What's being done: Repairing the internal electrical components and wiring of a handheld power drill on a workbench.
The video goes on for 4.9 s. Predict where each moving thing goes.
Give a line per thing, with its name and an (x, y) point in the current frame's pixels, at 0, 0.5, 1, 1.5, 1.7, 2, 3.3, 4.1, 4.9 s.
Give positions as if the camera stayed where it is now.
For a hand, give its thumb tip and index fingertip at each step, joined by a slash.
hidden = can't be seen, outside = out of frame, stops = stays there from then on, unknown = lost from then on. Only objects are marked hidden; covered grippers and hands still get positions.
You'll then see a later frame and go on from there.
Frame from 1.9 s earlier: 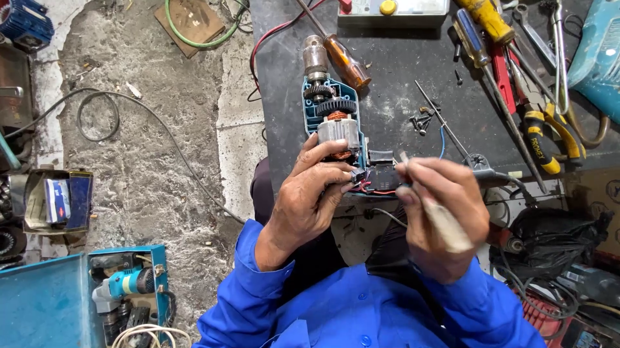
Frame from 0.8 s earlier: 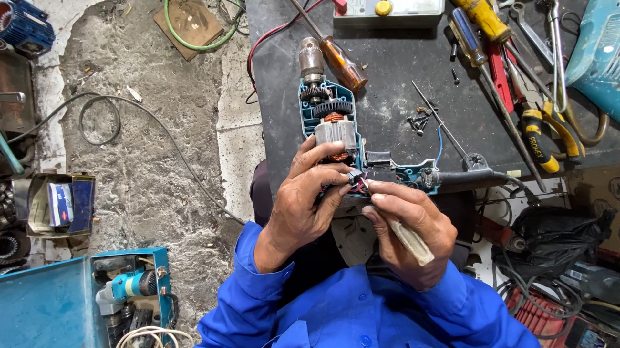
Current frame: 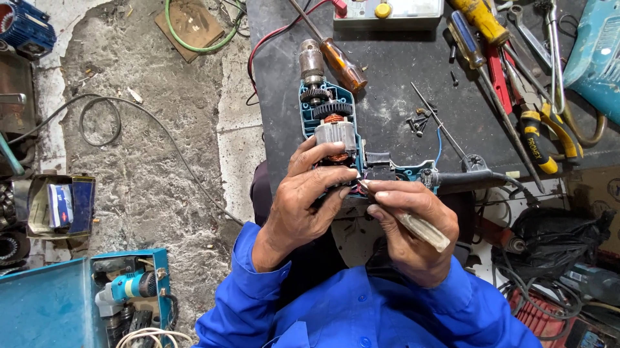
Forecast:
small screwdriver with clear yellowish handle: (407, 218) (412, 215) (441, 220) (386, 205) (387, 205) (391, 202) (389, 224) (390, 217) (388, 217)
small metal carbon brush holder: (355, 179) (354, 179) (351, 179) (350, 183) (351, 184) (351, 186) (355, 196) (353, 178) (351, 173)
left hand: (351, 187)/(356, 174) (354, 188)/(352, 175) (347, 187)/(339, 186) (355, 193)/(346, 187) (355, 195)/(346, 188) (355, 197)/(346, 190) (353, 202)/(345, 213) (350, 188)/(347, 177) (348, 182)/(343, 174)
right hand: (371, 204)/(377, 197) (370, 206)/(380, 199) (405, 210)/(410, 200) (362, 190)/(356, 176) (361, 190)/(357, 178) (361, 189)/(359, 178) (363, 193)/(366, 195) (363, 180)/(357, 171) (361, 175)/(361, 173)

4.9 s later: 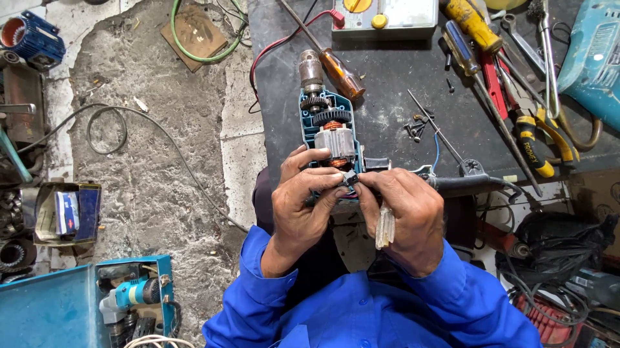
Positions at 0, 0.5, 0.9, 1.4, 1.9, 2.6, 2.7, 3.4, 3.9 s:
small screwdriver with clear yellowish handle: (386, 220) (424, 216) (429, 221) (412, 224) (404, 223) (413, 202) (429, 219) (384, 207) (368, 211)
small metal carbon brush holder: (350, 178) (349, 175) (349, 176) (350, 175) (351, 176) (347, 175) (348, 174) (338, 178) (335, 179)
left hand: (347, 187)/(341, 178) (346, 183)/(340, 173) (342, 183)/(339, 173) (345, 184)/(340, 174) (346, 185)/(340, 174) (341, 184)/(335, 173) (342, 184)/(336, 173) (341, 189)/(332, 176) (340, 194)/(328, 178)
right hand: (359, 179)/(359, 178) (388, 192)/(391, 155) (385, 207)/(396, 193) (368, 210)/(379, 195) (358, 215)/(381, 200) (375, 194)/(379, 184) (392, 201)/(401, 194) (362, 183)/(357, 167) (356, 181)/(355, 172)

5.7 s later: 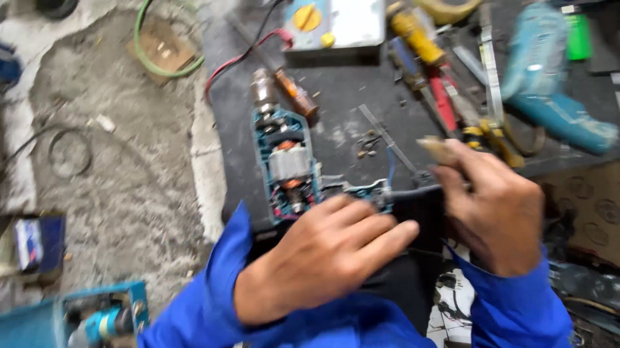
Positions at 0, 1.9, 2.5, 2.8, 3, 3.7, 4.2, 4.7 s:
small screwdriver with clear yellowish handle: (438, 152) (393, 136) hidden hidden hidden hidden hidden hidden
clear plastic tub of small spare-part boxes: hidden hidden (356, 162) (356, 159) (357, 159) (361, 167) (368, 180) (371, 181)
left hand: (398, 238)/(407, 222) (271, 229)/(260, 186) (290, 254)/(262, 186) (291, 247)/(267, 185) (288, 247)/(264, 186) (286, 259)/(266, 192) (295, 269)/(268, 205) (296, 269)/(271, 203)

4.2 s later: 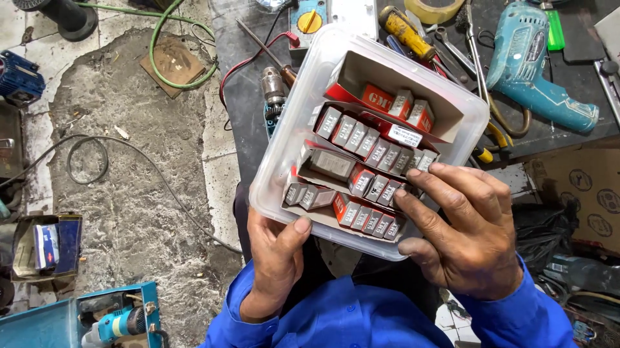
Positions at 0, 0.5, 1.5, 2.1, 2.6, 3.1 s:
clear plastic tub of small spare-part boxes: (369, 143) (372, 148) (377, 152) (375, 156) stops
small red GMT carbon brush box: (389, 192) (389, 192) (392, 193) (383, 196) (373, 197) (367, 192)
left hand: (307, 222)/(282, 174) (308, 222)/(285, 173) (313, 223)/(289, 164) (315, 223)/(284, 159) stops
right hand: (406, 253)/(399, 196) (423, 200)/(406, 192) (410, 213)/(390, 195) (393, 217)/(394, 204) (381, 221)/(378, 205) (384, 223)/(368, 201)

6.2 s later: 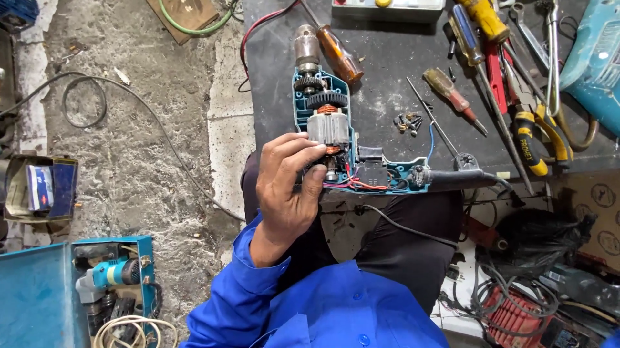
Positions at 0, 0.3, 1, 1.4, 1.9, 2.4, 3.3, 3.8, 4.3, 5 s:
small red GMT carbon brush box: hidden (519, 190) (384, 195) (381, 201) (370, 199) (376, 211) (378, 224) (378, 214) (383, 217) (388, 212)
left hand: (323, 167)/(324, 147) (345, 198)/(337, 179) (368, 204)/(361, 176) (363, 206)/(365, 183) (378, 218)/(366, 166) (379, 213)/(378, 183) (388, 252)/(393, 196) (380, 219)/(384, 192) (374, 216)/(383, 192) (377, 212)/(387, 193)

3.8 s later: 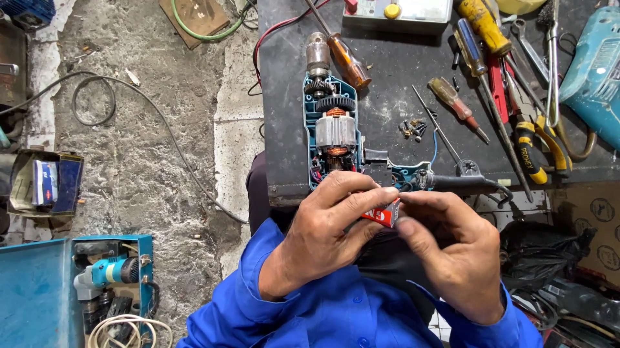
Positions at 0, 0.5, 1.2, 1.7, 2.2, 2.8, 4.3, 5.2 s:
left hand: (386, 217)/(391, 191) (381, 213)/(390, 191) (384, 210)/(393, 192) (380, 215)/(386, 187) (386, 228)/(387, 194) (382, 220)/(382, 195) (383, 226)/(382, 190) (387, 244)/(385, 192)
right hand: (399, 224)/(403, 198) (397, 214)/(396, 195) (410, 212)/(396, 195) (400, 225)/(403, 185) (417, 213)/(402, 194) (406, 221)/(409, 213) (395, 236)/(402, 190) (397, 245)/(400, 197)

